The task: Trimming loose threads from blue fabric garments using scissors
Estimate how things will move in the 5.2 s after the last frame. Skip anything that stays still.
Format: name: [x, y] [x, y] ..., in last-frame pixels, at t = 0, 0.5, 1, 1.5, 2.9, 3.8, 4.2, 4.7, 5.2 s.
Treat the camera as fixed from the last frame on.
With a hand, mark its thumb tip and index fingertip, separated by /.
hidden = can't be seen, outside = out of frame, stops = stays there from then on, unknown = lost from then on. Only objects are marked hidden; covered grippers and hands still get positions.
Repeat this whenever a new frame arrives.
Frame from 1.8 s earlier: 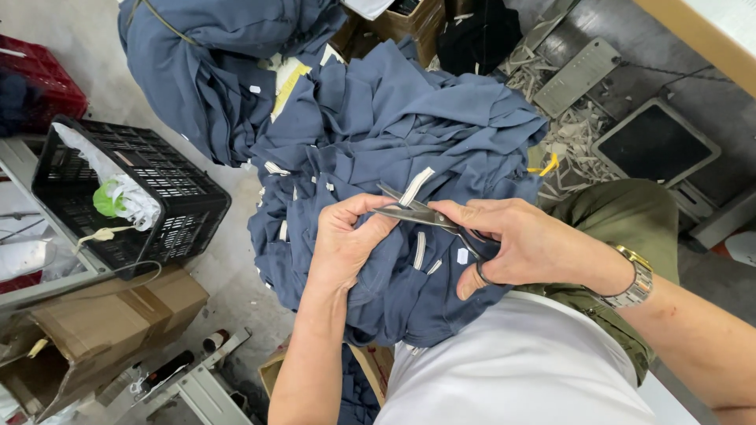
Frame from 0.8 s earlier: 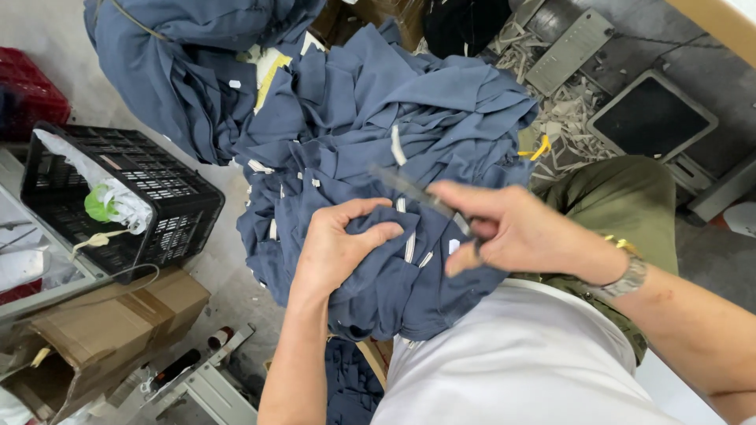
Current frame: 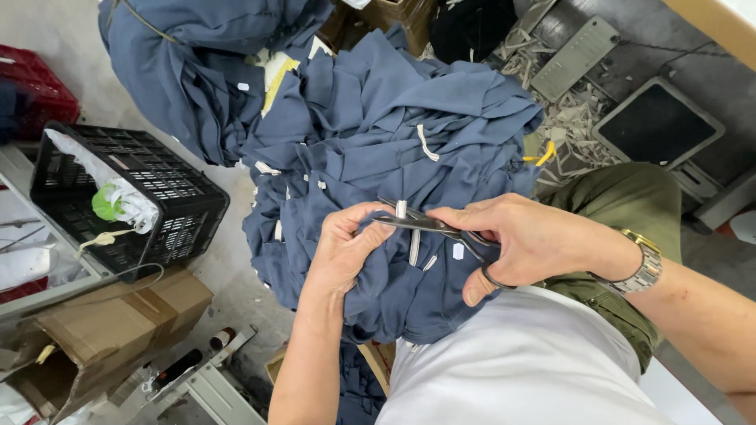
metal scissors with black handles: [446, 229] [446, 231] [447, 238] [458, 207] [461, 277] [453, 283] [469, 248] [465, 273] [452, 278]
left hand: [392, 222]/[398, 216] [398, 222]/[404, 224] [401, 224]/[408, 226] [315, 167]/[321, 160] [402, 299]/[401, 291] [421, 295]/[409, 295] [415, 289]/[413, 272] [400, 276]/[400, 268] [408, 277]/[408, 274]
right hand: [468, 305]/[427, 209] [472, 308]/[424, 220] [465, 307]/[424, 222] [456, 259]/[434, 197] [493, 343]/[436, 270] [482, 354]/[426, 279] [490, 303]/[448, 233] [500, 337]/[446, 260] [482, 339]/[424, 270]

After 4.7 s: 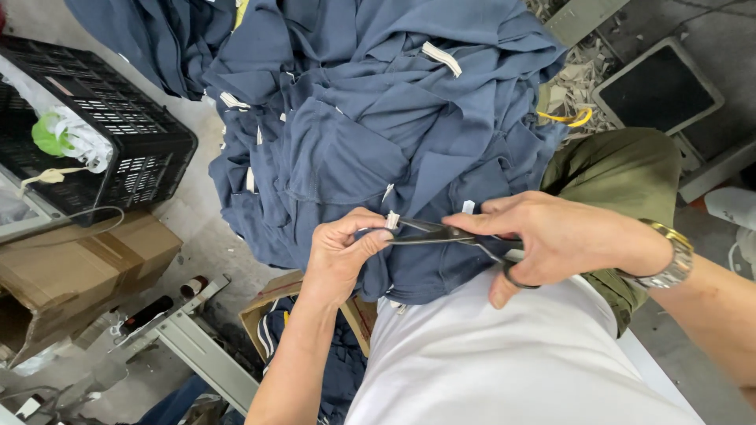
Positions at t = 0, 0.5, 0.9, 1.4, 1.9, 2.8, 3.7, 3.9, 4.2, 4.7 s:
metal scissors with black handles: [463, 236] [448, 241] [451, 245] [553, 121] [568, 82] [585, 229] [519, 204] [516, 208] [576, 152] [533, 218]
pile of blue garments: [376, 151] [376, 151] [379, 149] [386, 148] [406, 139] [414, 136] [411, 130] [411, 130] [405, 131] [405, 133]
long white fabric strip: hidden hidden hidden hidden hidden [501, 99] [488, 139] [489, 146] [463, 129] [481, 151]
left hand: [389, 236]/[390, 227] [399, 238]/[398, 234] [409, 246]/[406, 240] [292, 150]/[300, 142] [478, 198]/[488, 193] [460, 170]/[463, 151] [472, 198]/[473, 182] [475, 200]/[472, 197] [434, 174]/[437, 172] [459, 209]/[443, 165]
right hand: [495, 307]/[442, 221] [475, 307]/[418, 230] [468, 316]/[418, 248] [531, 172]/[544, 137] [510, 109]/[543, 81] [617, 335]/[567, 195] [515, 284]/[501, 173] [518, 278]/[500, 182] [552, 236]/[557, 121] [554, 306]/[506, 200]

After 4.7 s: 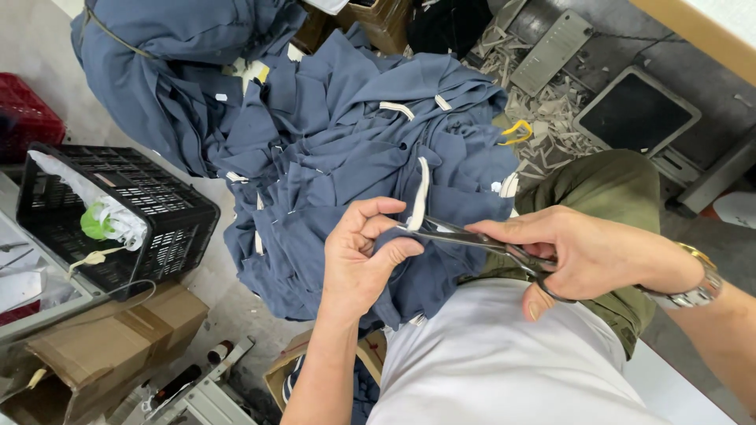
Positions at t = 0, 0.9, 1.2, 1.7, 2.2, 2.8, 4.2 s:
metal scissors with black handles: [490, 243] [485, 244] [489, 254] [512, 242] [518, 243] [546, 194] [528, 248]
long white fabric strip: [422, 194] [396, 195] [406, 199] [440, 169] [447, 171] [452, 164] hidden
left hand: [419, 242]/[401, 208] [404, 246]/[411, 250] [414, 248]/[406, 237] [426, 227]/[439, 215] [422, 228]/[432, 193] [422, 206]/[433, 200] [455, 248]/[457, 231]
right hand: [519, 321]/[467, 231] [509, 322]/[467, 233] [520, 328]/[470, 245] [529, 283]/[493, 228] [548, 289]/[494, 232] [523, 258]/[526, 194] [556, 332]/[499, 229]

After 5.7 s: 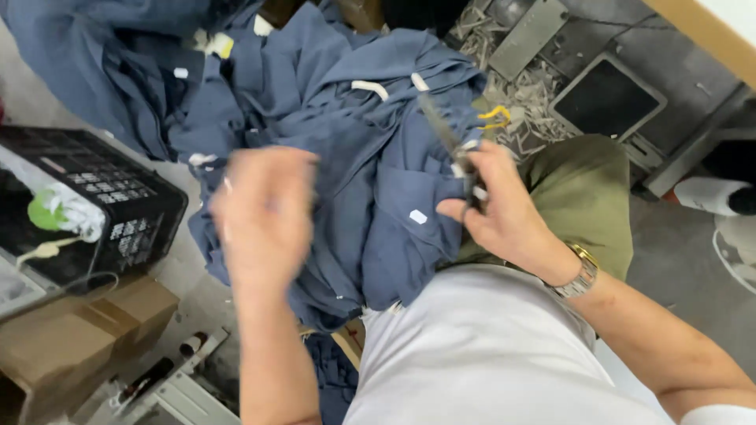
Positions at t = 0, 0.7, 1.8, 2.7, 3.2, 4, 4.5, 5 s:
metal scissors with black handles: [456, 151] [529, 159] [483, 226] [502, 221] [460, 224] [451, 238] [456, 245] [535, 146]
pile of blue garments: [343, 177] [355, 168] [352, 170] [353, 172] [354, 172] [365, 167] [377, 168] [362, 173]
left hand: [303, 167]/[307, 160] [402, 224]/[395, 216] [442, 239]/[437, 232] [408, 224]/[411, 210] [411, 230]/[412, 213] [421, 238]/[415, 233] [422, 249]/[414, 242] [214, 156]/[221, 157]
right hand: [441, 206]/[460, 158] [528, 228]/[522, 144] [523, 304]/[460, 211] [529, 298]/[480, 201] [476, 301]/[439, 201] [481, 318]/[433, 224] [475, 331]/[426, 239] [512, 204]/[510, 139]

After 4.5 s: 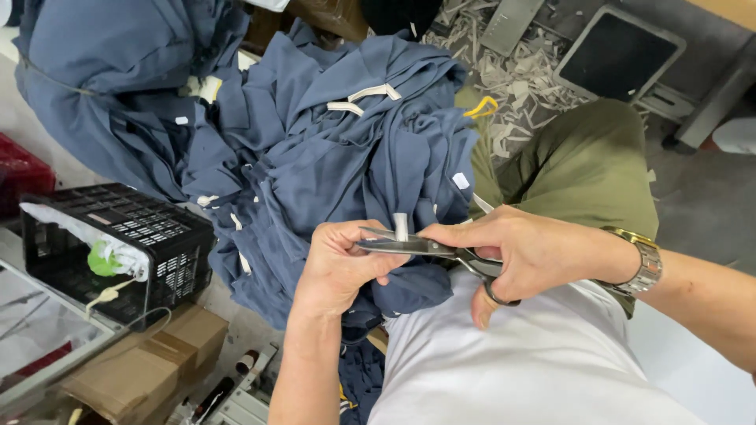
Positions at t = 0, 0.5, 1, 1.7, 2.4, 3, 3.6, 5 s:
metal scissors with black handles: [439, 248] [506, 134] [465, 144] [459, 87] [519, 137] [319, 166] [351, 147] [374, 127]
pile of blue garments: [347, 187] [350, 186] [345, 186] [337, 178] [341, 182] [324, 186] stops
left hand: [407, 257]/[400, 251] [207, 198]/[210, 199] [398, 271]/[375, 241] [259, 180]/[252, 171] [316, 254]/[310, 234] [302, 219]/[291, 200] [335, 212]/[329, 199] [366, 211]/[369, 200]
right hand: [470, 332]/[408, 246] [492, 196]/[480, 131] [427, 204]/[458, 166] [417, 145]/[437, 82] [486, 194]/[499, 156] [331, 206]/[332, 179] [356, 196]/[353, 185] [365, 194]/[368, 175]

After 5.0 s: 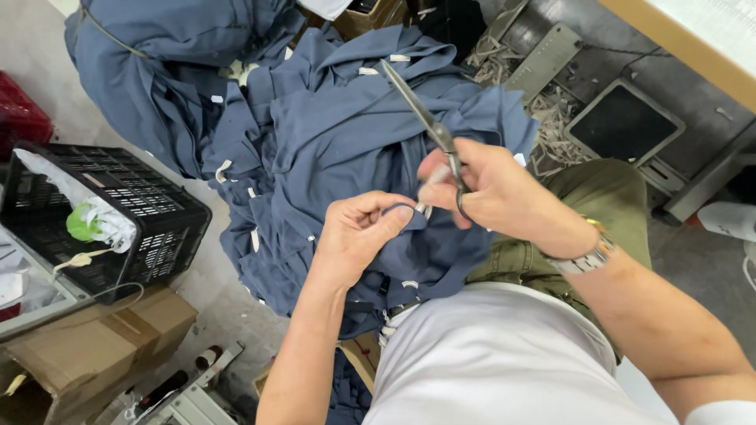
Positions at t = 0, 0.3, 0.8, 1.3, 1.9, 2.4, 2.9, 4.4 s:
metal scissors with black handles: [439, 136] [502, 198] [458, 229] [465, 231] [468, 241] [448, 239] [450, 239] [510, 142]
pile of blue garments: [372, 183] [370, 178] [376, 176] [380, 173] stops
left hand: [408, 212]/[412, 203] [402, 213]/[403, 203] [412, 225]/[417, 218] [410, 225]/[414, 218] [390, 217]/[392, 212] [398, 225]/[398, 218] [407, 224]/[404, 218] [386, 223]/[385, 212]
right hand: [418, 195]/[422, 178] [508, 271]/[489, 179] [477, 305]/[440, 213] [478, 293]/[443, 223] [483, 308]/[447, 219] [461, 313]/[426, 216] [459, 309]/[434, 222] [486, 184]/[487, 147]

